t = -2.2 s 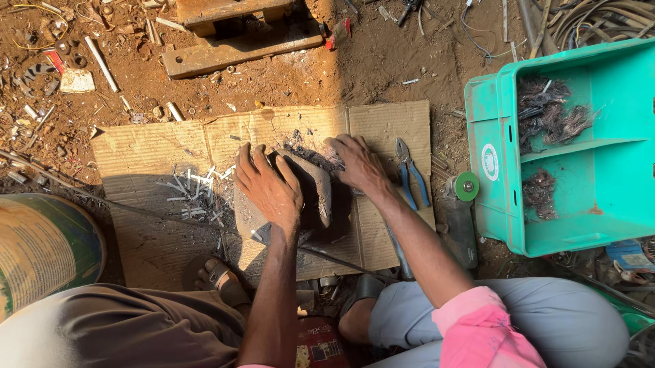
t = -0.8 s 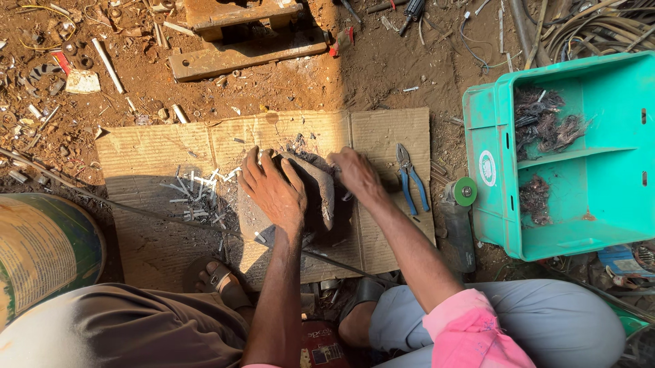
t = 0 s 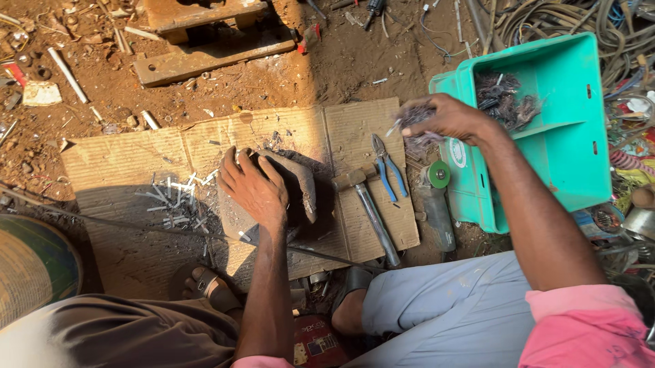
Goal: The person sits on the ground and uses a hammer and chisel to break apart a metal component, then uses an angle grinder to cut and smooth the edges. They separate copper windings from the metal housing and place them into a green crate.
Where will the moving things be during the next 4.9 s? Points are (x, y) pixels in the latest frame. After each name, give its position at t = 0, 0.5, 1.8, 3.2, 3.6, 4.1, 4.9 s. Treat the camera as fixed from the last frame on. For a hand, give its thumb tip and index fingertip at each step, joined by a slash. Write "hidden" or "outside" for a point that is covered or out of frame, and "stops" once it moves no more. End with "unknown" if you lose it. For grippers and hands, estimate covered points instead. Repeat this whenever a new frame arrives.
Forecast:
tangled copper wire bundle: (418, 128) (516, 104) (503, 114) stops
right hand: (407, 138)/(398, 117) (558, 83)/(585, 63) (358, 168)/(352, 148) (327, 153)/(311, 135) (323, 154)/(303, 144) (334, 161)/(313, 154) (340, 182)/(314, 167)

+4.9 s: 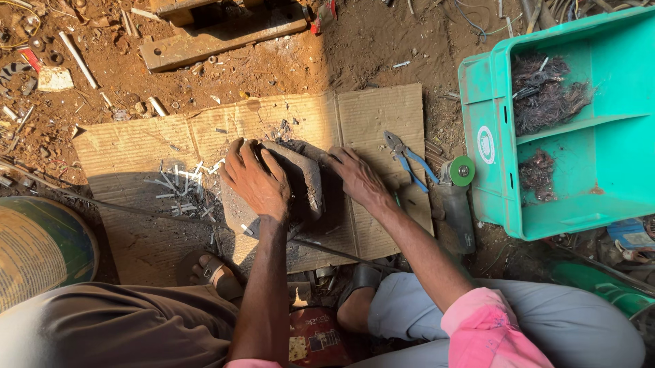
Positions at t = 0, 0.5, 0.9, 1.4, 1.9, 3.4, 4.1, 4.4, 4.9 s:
small motor armature with shaft: hidden hidden hidden hidden hidden hidden (263, 178) (279, 185) (275, 190)
left hand: (266, 151)/(251, 143) (266, 152)/(253, 146) (267, 150)/(252, 144) (267, 151)/(254, 145) (269, 152)/(254, 146) (260, 151)/(244, 145) (251, 154)/(239, 148) (263, 186)/(280, 167) (256, 199)/(262, 180)
right hand: (353, 176)/(325, 158) (337, 183)/(324, 168) (357, 182)/(335, 161) (344, 192)/(337, 176) (348, 211)/(341, 203) (545, 106)/(550, 92) (410, 215)/(403, 180) (394, 205)/(406, 204) (392, 211)/(406, 207)

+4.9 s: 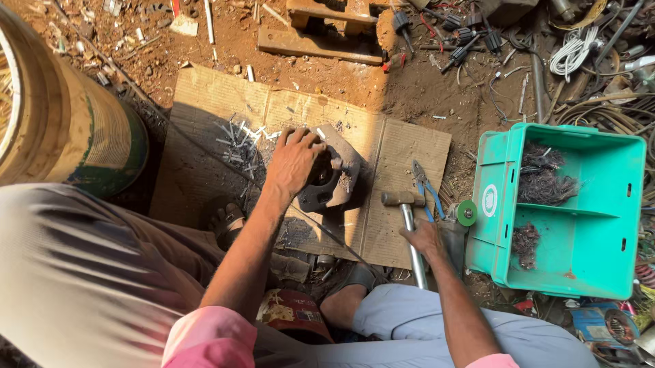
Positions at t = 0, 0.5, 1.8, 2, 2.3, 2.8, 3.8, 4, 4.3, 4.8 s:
steel-handled hammer: (410, 227) (410, 192) (384, 153) (365, 169) (371, 155) (377, 170) (374, 163) (375, 165) (374, 166) (362, 156)
left hand: (311, 160)/(321, 148) (322, 159)/(319, 142) (330, 163)/(322, 146) (330, 162)/(321, 145) (328, 164)/(320, 145) (330, 162)/(318, 146) (320, 161)/(320, 141) (321, 165)/(319, 141) (325, 159)/(315, 142) (328, 153)/(317, 141)
right hand: (401, 232)/(414, 234) (401, 191)/(403, 192) (374, 173)/(382, 164) (360, 180)/(371, 178) (368, 175)/(377, 179) (373, 186)/(381, 189) (371, 182)/(380, 188) (375, 184)/(381, 183) (370, 178)/(380, 183) (363, 175)/(376, 161)

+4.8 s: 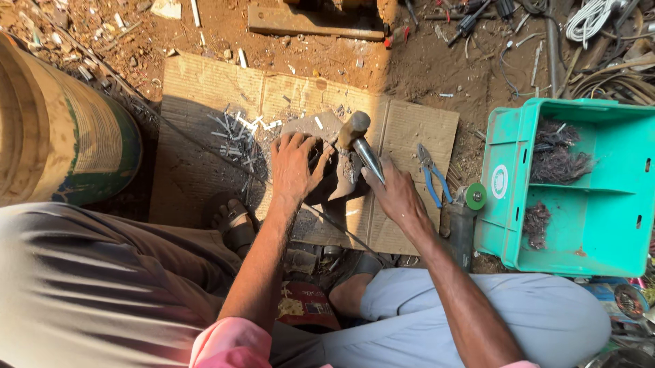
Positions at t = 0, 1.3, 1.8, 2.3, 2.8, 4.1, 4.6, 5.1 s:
steel-handled hammer: (366, 153) (376, 165) (371, 166) (383, 181) (397, 179) (366, 173) stops
small motor armature with shaft: (320, 149) (322, 148) (321, 148) (325, 147) (324, 148) (268, 127) (258, 136) (264, 134)
left hand: (330, 152)/(317, 139) (328, 153)/(312, 136) (328, 152)/(313, 137) (328, 155)/(314, 138) (329, 155)/(313, 141) (277, 131)/(259, 125) (270, 137)/(249, 133) (274, 136)/(251, 131)
right hand: (369, 174)/(381, 156) (374, 186)/(381, 180) (365, 186)/(375, 171) (377, 201)/(383, 197) (381, 193)/(392, 195) (375, 186)/(377, 172) (344, 173)/(348, 149) (351, 156)/(354, 142)

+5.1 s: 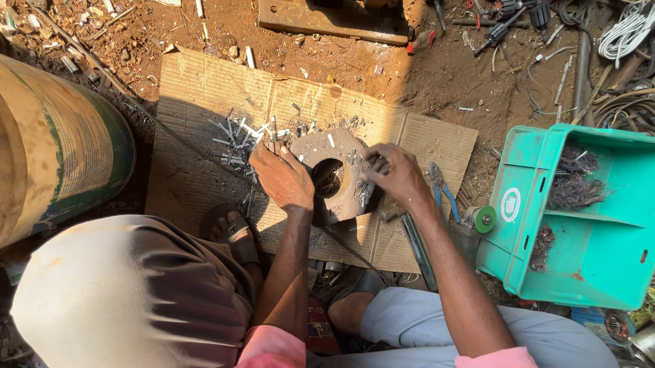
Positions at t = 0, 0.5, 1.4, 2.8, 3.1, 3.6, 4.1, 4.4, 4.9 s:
small motor armature with shaft: (273, 144) (274, 142) (276, 142) (275, 142) (275, 143) (276, 141) (356, 139) (413, 165) hidden
left hand: (284, 147)/(259, 140) (285, 146)/(260, 138) (285, 146)/(260, 139) (284, 145)/(260, 139) (284, 147)/(261, 140) (284, 145)/(260, 136) (357, 149)/(350, 120) (382, 178)/(370, 132) (391, 152)/(366, 114)
right hand: (363, 171)/(367, 157) (367, 177)/(369, 160) (366, 187)/(370, 179) (338, 155)/(351, 134) (344, 124)/(354, 108) (367, 151)/(372, 139) (362, 145)/(365, 131) (432, 154)/(420, 158) outside

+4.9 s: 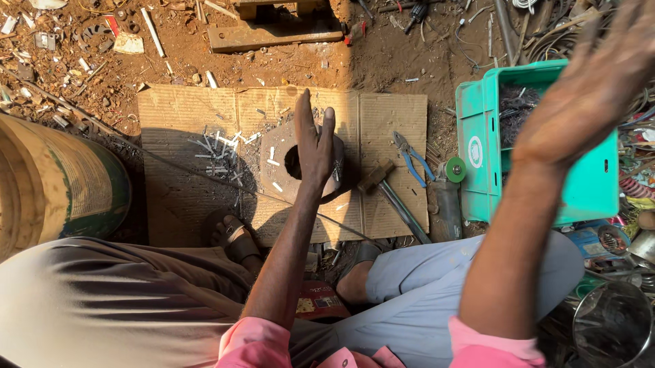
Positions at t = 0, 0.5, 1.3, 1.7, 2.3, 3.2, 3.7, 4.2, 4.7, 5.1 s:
gray motor armature with long shaft: hidden hidden hidden (599, 329) (594, 332) outside (522, 106) (286, 116) (252, 143) (249, 146)
left hand: (334, 114)/(308, 91) (382, 124)/(378, 100) (376, 247)/(380, 238) (381, 269)/(384, 263) (377, 263)/(381, 260) (374, 194)/(384, 188) (269, 151)/(284, 125) (186, 137)/(191, 126) (179, 147)/(183, 131) (180, 147)/(181, 134)
right hand: (617, 67)/(626, 19) (466, 79)/(426, 56) (623, 341)/(626, 336) (598, 334)/(600, 323) (567, 332)/(577, 316) outside (527, 119)/(527, 94) (285, 129)/(283, 106) (249, 149)/(250, 142) (244, 142)/(242, 135)

